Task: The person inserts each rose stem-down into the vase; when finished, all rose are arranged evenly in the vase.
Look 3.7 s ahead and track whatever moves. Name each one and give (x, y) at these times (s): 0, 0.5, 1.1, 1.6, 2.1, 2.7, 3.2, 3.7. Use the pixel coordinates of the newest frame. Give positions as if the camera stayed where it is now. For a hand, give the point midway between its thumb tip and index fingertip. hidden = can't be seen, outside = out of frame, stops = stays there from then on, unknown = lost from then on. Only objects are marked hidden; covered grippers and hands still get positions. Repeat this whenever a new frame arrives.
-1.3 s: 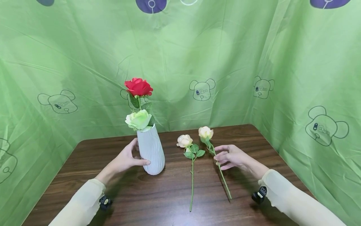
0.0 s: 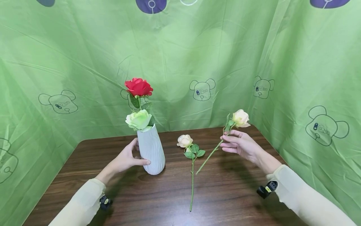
peach rose: (225, 136) (227, 126) (219, 118) (211, 110) (207, 105) (204, 102) (201, 101) (194, 102)
right hand: (225, 137) (226, 128) (217, 120) (210, 111) (202, 105) (198, 104) (196, 104) (189, 105)

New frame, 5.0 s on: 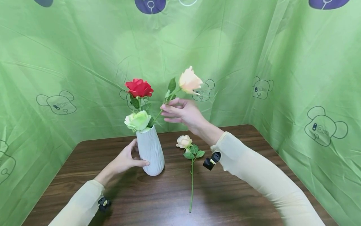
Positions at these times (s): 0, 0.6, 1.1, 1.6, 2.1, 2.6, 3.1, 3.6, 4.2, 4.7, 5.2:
peach rose: (169, 100) (156, 100) (157, 111) stops
right hand: (164, 107) (155, 107) (160, 118) (178, 128) (189, 149) (191, 163) (189, 166) (190, 166) (191, 165) (192, 162) (193, 160)

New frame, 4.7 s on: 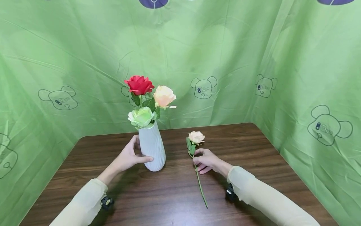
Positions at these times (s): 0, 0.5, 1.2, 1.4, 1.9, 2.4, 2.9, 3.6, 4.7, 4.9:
peach rose: (195, 161) (195, 159) (198, 141) (200, 134) (206, 128) (215, 116) (217, 107) (213, 99) (194, 98) (189, 99)
right hand: (193, 160) (194, 158) (197, 136) (200, 132) (208, 126) (217, 115) (219, 103) (214, 98) (196, 99) (192, 98)

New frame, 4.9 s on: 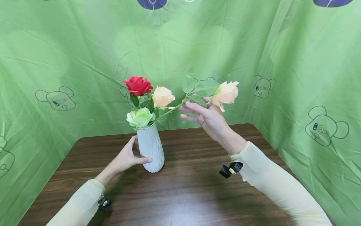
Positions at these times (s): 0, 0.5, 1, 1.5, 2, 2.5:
peach rose: (187, 100) (176, 100) (167, 103) (161, 108) (165, 109) (165, 109)
right hand: (191, 99) (179, 101) (162, 101) (156, 106) (162, 135) (179, 135)

